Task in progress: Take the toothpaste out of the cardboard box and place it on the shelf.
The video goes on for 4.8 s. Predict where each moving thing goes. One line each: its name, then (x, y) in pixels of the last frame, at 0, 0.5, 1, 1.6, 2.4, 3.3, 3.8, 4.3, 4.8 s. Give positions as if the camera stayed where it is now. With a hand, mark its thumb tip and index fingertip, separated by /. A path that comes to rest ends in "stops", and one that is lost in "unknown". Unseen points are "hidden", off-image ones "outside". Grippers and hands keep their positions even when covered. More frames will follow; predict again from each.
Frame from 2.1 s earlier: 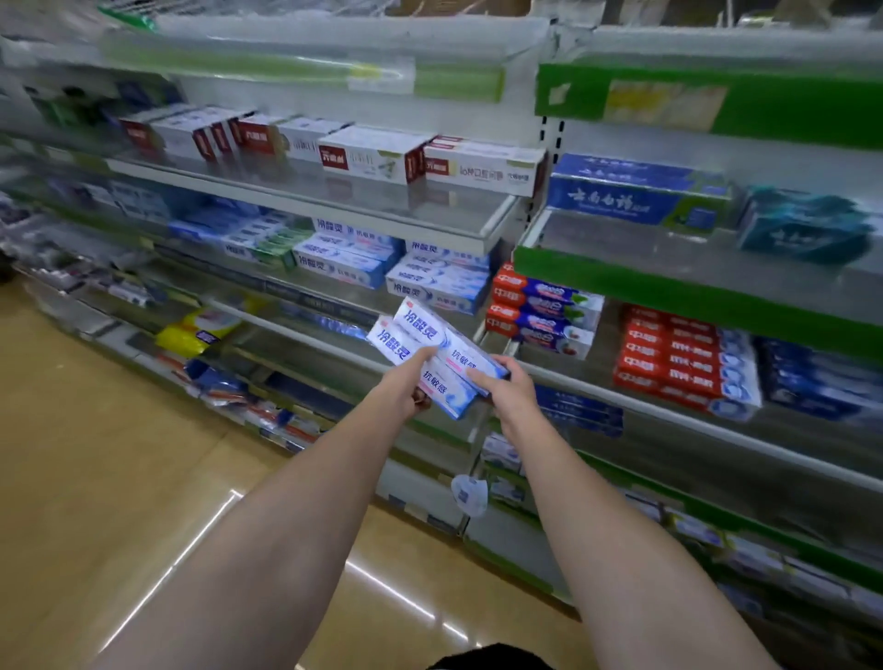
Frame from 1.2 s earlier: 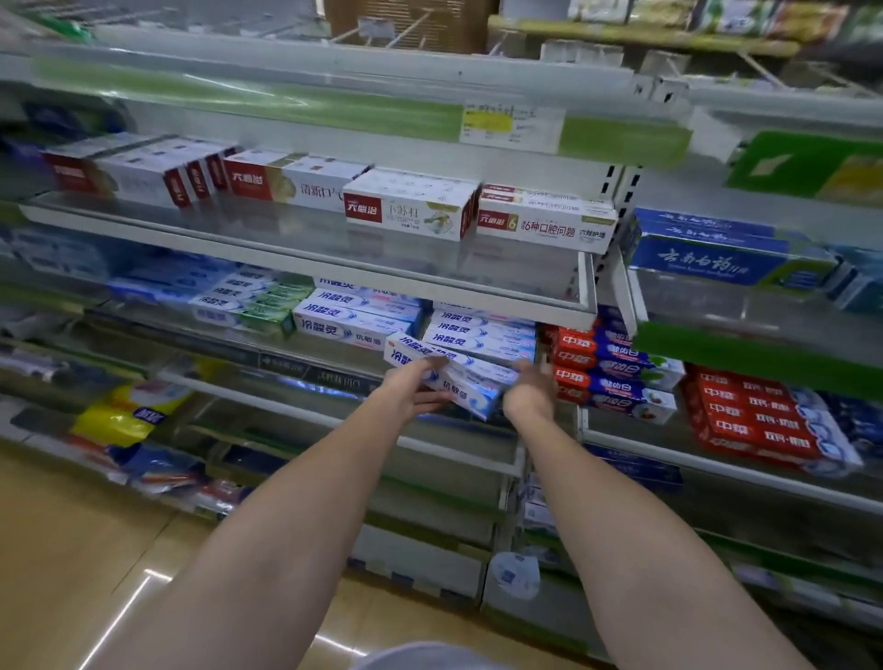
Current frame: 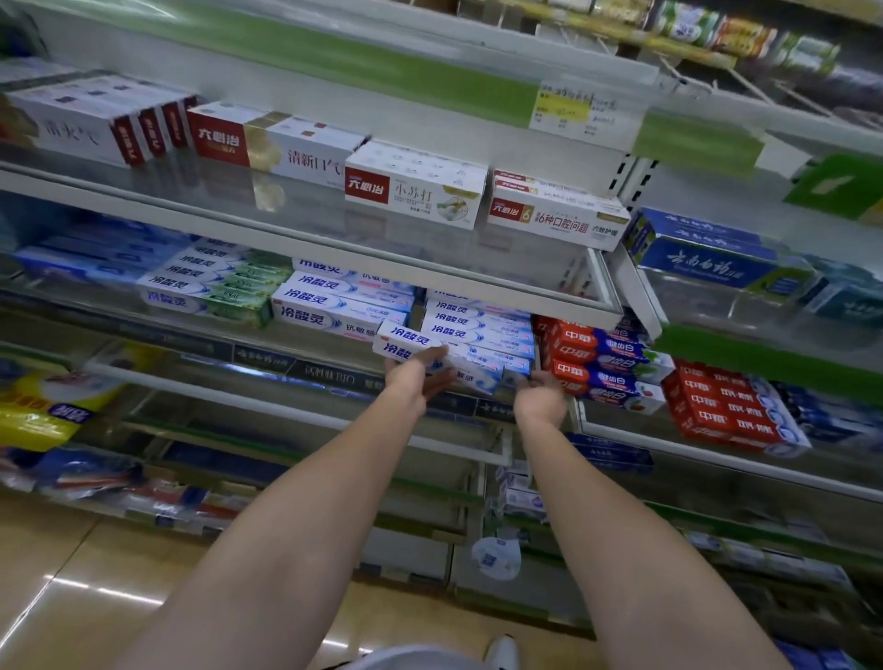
white and light blue toothpaste box: (480, 359) (479, 364) (477, 369) (480, 354) (484, 369) (515, 386) hidden hidden hidden
white and light blue toothpaste box: (436, 356) (455, 352) (489, 343) (484, 322) (481, 309) (481, 309) hidden hidden hidden
left hand: (451, 353)/(423, 351) (460, 332)/(437, 354) (499, 333)/(476, 350) (471, 345)/(470, 329) (467, 363)/(467, 355) (713, 593)/(703, 611) outside outside outside
right hand: (524, 380)/(527, 378) (531, 364)/(529, 375) (544, 346)/(535, 370) (479, 359)/(500, 345) (509, 380)/(517, 365) (744, 634)/(733, 652) outside outside outside

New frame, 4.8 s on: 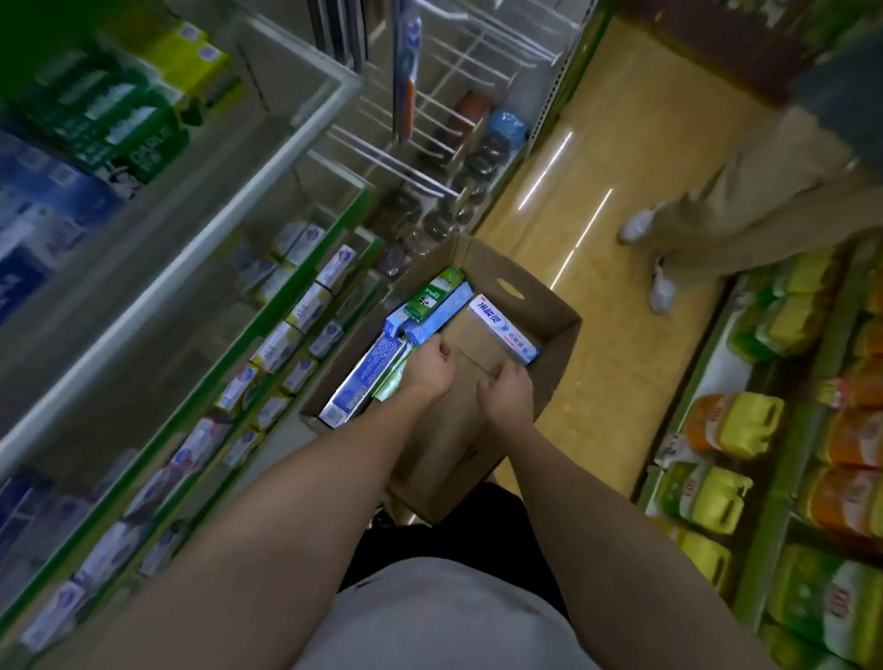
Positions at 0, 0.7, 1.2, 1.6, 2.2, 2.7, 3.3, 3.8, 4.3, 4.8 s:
white and light blue toothpaste box: (502, 329) (495, 321) (485, 346) (453, 358) (348, 376) (272, 378) (176, 387) (132, 351) (43, 351) outside
left hand: (447, 356)/(448, 358) (475, 339)/(467, 335) (461, 348)/(459, 351) (416, 371)/(416, 369) (351, 366)/(340, 375) (282, 390)/(248, 393) (170, 407)/(167, 391) (100, 360)/(110, 353) outside/(4, 348) outside
right hand: (485, 379)/(492, 381) (504, 341)/(519, 328) (466, 354)/(484, 362) (444, 369)/(457, 374) (348, 418)/(370, 399) (284, 446)/(317, 409) (206, 454)/(248, 421) (219, 391)/(256, 346) (163, 358)/(180, 311) outside

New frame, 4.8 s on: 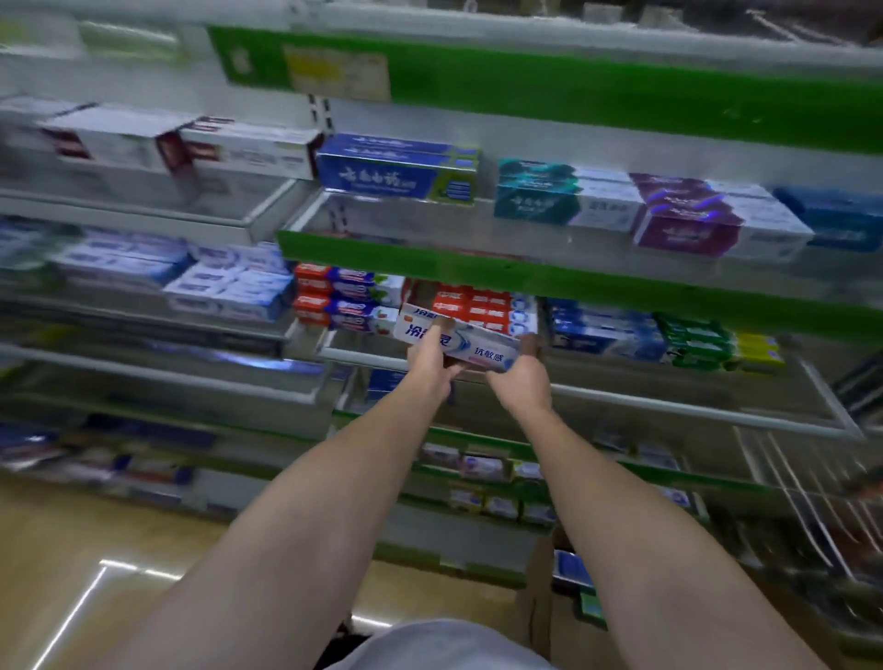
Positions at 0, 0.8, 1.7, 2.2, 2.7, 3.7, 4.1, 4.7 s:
white and light blue toothpaste box: (457, 340) (231, 306) (218, 259) (241, 261) stops
left hand: (455, 323)/(442, 331) (217, 291)/(224, 313) (229, 275)/(231, 266) (247, 287)/(249, 304) (374, 357)/(367, 375) (591, 569)/(595, 577) (608, 573)/(609, 577) (613, 587)/(608, 577)
right hand: (489, 371)/(507, 359) (265, 318)/(289, 306) (257, 291)/(260, 274) (284, 306)/(270, 298) (405, 368)/(390, 373) (619, 646)/(615, 633) (622, 649)/(628, 660) (613, 632)/(613, 637)

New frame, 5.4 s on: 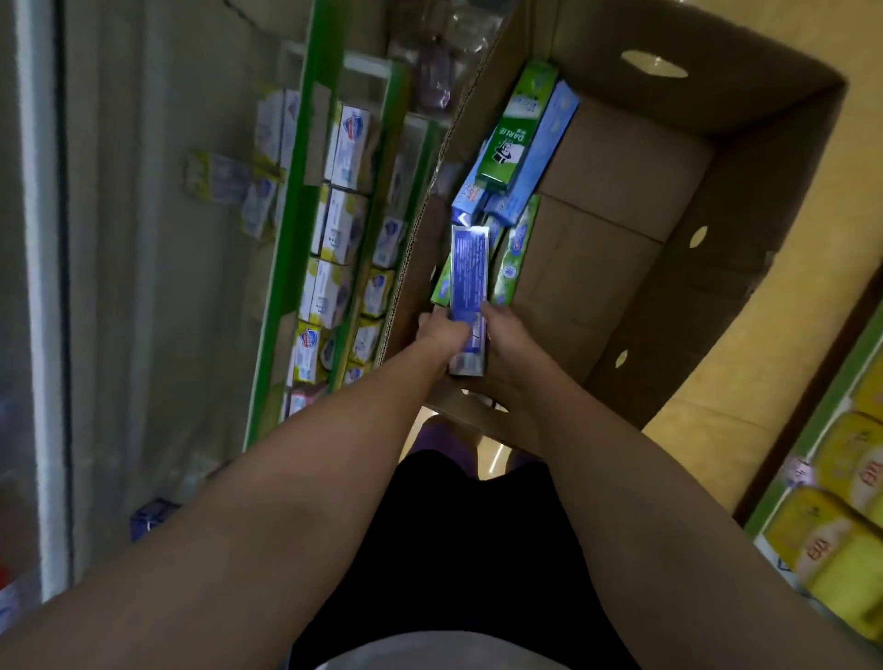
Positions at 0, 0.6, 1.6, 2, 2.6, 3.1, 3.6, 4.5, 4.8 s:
dark blue toothpaste box: (469, 297) (502, 307) (302, 447) (227, 550) outside hidden hidden outside outside
left hand: (474, 326)/(454, 318) (487, 374)/(488, 342) (269, 594)/(214, 551) outside outside unknown
right hand: (472, 307)/(469, 321) (472, 304)/(500, 319) (287, 487)/(293, 453) (239, 621)/(288, 528) outside unknown

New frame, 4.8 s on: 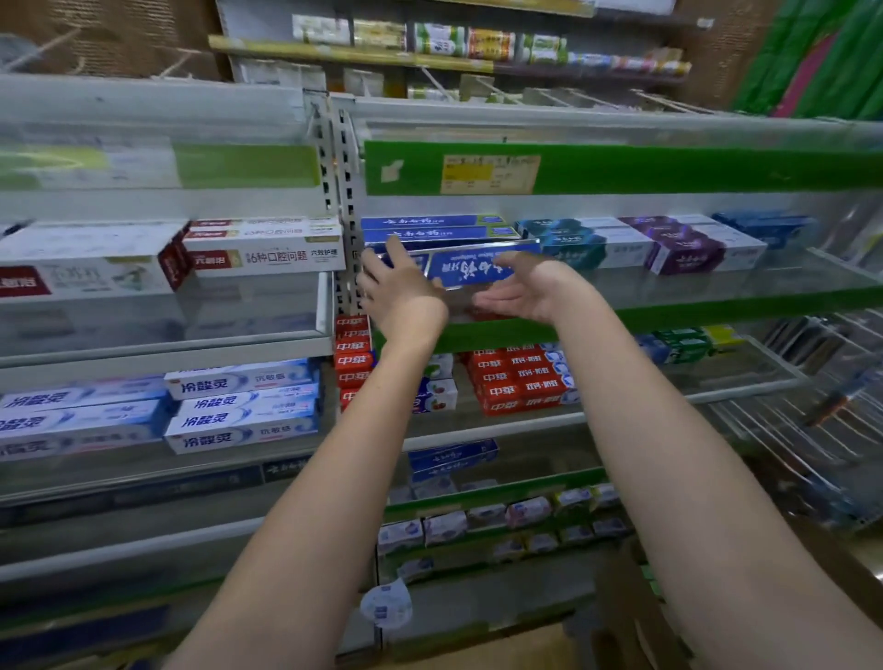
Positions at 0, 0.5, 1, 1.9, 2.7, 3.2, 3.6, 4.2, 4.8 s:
dark blue toothpaste box: (455, 264) (474, 269) (491, 289) (493, 257) (484, 264) (472, 267) (482, 266) (478, 275) (476, 262)
left hand: (434, 278)/(388, 240) (418, 297)/(417, 262) (461, 277)/(420, 275) (446, 261)/(429, 259) (437, 281)/(417, 252) (410, 247)/(384, 267) (387, 261)/(392, 268) (386, 275)/(399, 287) (417, 253)/(387, 253)
right hand: (492, 266)/(491, 268) (529, 249)/(538, 270) (537, 259)/(568, 264) (547, 248)/(552, 242) (534, 257)/(542, 252) (539, 247)/(549, 259) (556, 261)/(562, 243) (545, 256)/(557, 262) (542, 273)/(553, 256)

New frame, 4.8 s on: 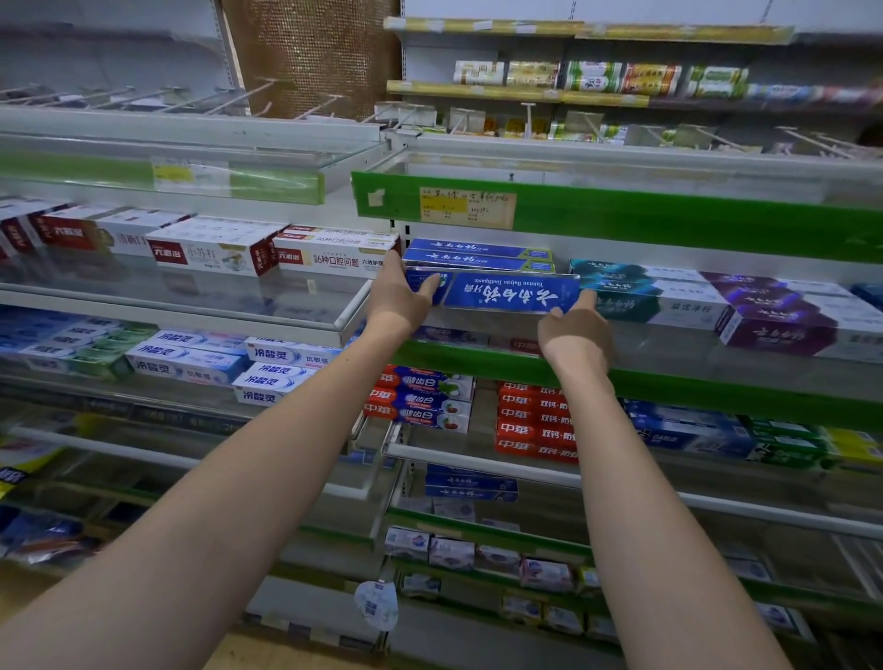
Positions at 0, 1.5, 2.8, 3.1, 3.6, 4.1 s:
dark blue toothpaste box: (494, 292) (473, 294) (476, 289) (471, 289) (469, 287) (462, 285)
left hand: (436, 274)/(411, 270) (449, 292)/(449, 304) (464, 312)/(449, 297) (464, 311)/(447, 296) (466, 312)/(449, 300) (584, 319)/(590, 328)
right hand: (561, 314)/(584, 299) (539, 304)/(561, 261) (521, 320)/(550, 290) (518, 320)/(547, 289) (527, 321)/(551, 297) (622, 327)/(616, 322)

